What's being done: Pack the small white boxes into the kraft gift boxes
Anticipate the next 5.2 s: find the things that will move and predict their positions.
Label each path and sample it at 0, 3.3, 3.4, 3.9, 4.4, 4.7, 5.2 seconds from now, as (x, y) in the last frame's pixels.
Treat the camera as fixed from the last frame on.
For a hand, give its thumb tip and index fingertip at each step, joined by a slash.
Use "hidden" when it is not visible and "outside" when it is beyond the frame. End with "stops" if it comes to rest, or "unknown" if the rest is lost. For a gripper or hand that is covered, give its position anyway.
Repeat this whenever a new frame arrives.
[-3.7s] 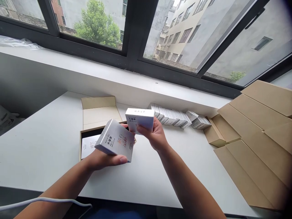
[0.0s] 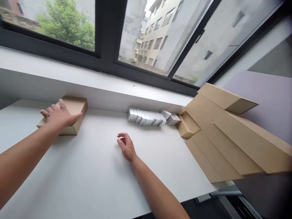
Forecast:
kraft gift box: (249, 143) hidden hidden hidden (108, 156) (105, 155) (104, 162)

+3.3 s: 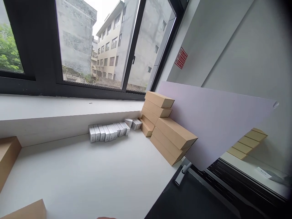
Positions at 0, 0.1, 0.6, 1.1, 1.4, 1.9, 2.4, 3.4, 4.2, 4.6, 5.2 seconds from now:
kraft gift box: hidden hidden hidden (54, 212) (49, 212) outside stops
pair of small white boxes: (94, 133) (94, 133) (94, 133) (94, 133) (94, 133) (92, 132) (85, 137) (77, 142) (38, 195) (27, 189) outside

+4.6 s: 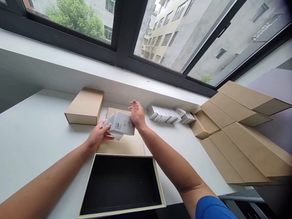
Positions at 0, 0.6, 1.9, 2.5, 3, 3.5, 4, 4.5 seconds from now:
pair of small white boxes: (120, 125) (110, 124) (148, 175) stops
pair of small white boxes: (153, 113) (153, 113) (153, 113) (151, 109) (153, 111) (140, 108) (115, 129) (116, 131)
left hand: (112, 123)/(112, 123) (119, 134)/(115, 126) (122, 140)/(120, 140) (121, 142)/(121, 139) (122, 143)/(122, 140) (117, 133)/(112, 120) (107, 119)/(114, 120) (110, 121)/(118, 124)
right hand: (134, 99)/(129, 105) (104, 128)/(109, 111) (155, 119)/(154, 110) (148, 115)/(151, 107) (150, 113)/(156, 108) (143, 112)/(143, 101) (121, 139)/(125, 121) (118, 122)/(124, 120)

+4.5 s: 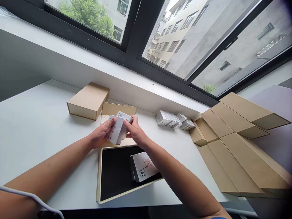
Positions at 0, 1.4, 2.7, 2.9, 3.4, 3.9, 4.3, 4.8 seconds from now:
kraft gift box: (123, 158) (122, 152) (124, 167) (128, 161) (93, 92) (89, 91) stops
pair of small white boxes: (119, 127) (123, 166) hidden hidden hidden hidden hidden hidden
small white box: hidden hidden hidden hidden hidden (176, 119) (173, 117) (150, 117)
small white box: hidden hidden hidden hidden hidden (172, 117) (168, 116) (146, 119)
small white box: hidden hidden hidden hidden hidden (167, 116) (163, 115) (142, 122)
left hand: (114, 117)/(121, 121) (137, 178)/(134, 156) (85, 198)/(92, 144) (100, 191)/(107, 144) (93, 124)/(13, 77) (103, 120)/(86, 95) (130, 146)/(136, 136) (136, 139)/(129, 120)
right hand: (123, 119)/(127, 118) (140, 118)/(141, 114) (190, 213)/(166, 147) (149, 193)/(157, 144) (125, 94)/(132, 77) (161, 115)/(167, 111) (158, 117)/(171, 119) (140, 127)/(151, 123)

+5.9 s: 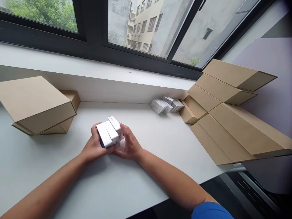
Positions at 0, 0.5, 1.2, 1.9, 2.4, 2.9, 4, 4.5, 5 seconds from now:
small white box: (115, 127) (126, 125) (123, 122) stops
small white box: (110, 132) (101, 130) (113, 147) (126, 148) (134, 145) (126, 144) (119, 178) (128, 173) (122, 151)
small white box: (104, 136) (90, 136) (97, 135) (117, 158) (119, 149) (119, 149) (129, 147) (141, 132) (133, 147)
left hand: (115, 145)/(102, 124) (87, 125)/(105, 122) (92, 129)/(110, 130) (118, 167)/(118, 132) (113, 143)/(113, 130) (120, 152)/(120, 134) (121, 191)/(126, 138) (129, 188)/(139, 168) (123, 159)/(123, 133)
right hand: (110, 152)/(121, 125) (126, 133)/(132, 118) (117, 151)/(114, 130) (129, 137)/(129, 121) (139, 130)/(136, 118) (134, 124)/(129, 126) (128, 163)/(124, 138) (139, 137)/(139, 127) (132, 158)/(130, 137)

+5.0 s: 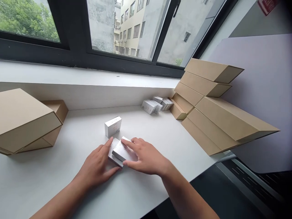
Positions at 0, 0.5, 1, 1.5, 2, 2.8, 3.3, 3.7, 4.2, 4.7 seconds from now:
small white box: (115, 157) (119, 164) (118, 163) (116, 158) (114, 156) (112, 151) (112, 151) (113, 151) (113, 152) (114, 154)
small white box: (125, 151) (120, 153) (117, 153) (115, 147) (112, 146) (110, 142) (110, 143) (111, 143) (112, 144) (112, 145)
small white box: (148, 106) (148, 106) (147, 106) (141, 127) (146, 140) (149, 144) (148, 143) (145, 152) (145, 152) (145, 156)
small white box: (152, 105) (152, 105) (152, 105) (146, 121) (169, 125) (165, 133) (165, 133) (163, 131) (152, 151) (151, 150)
left hand: (117, 165)/(114, 138) (115, 163)/(121, 148) (114, 163)/(116, 142) (112, 158)/(114, 142) (111, 156)/(110, 137) (111, 154)/(103, 136) (112, 154)/(105, 135) (112, 154)/(105, 135) (110, 157)/(107, 137) (111, 157)/(109, 137)
right hand: (125, 162)/(122, 141) (154, 107)/(159, 103) (145, 111)/(151, 105) (150, 118)/(150, 122) (175, 124)/(177, 128) (154, 135)/(150, 139) (148, 149)/(146, 137) (160, 137)/(166, 125) (159, 148)/(142, 149) (156, 165)/(150, 149)

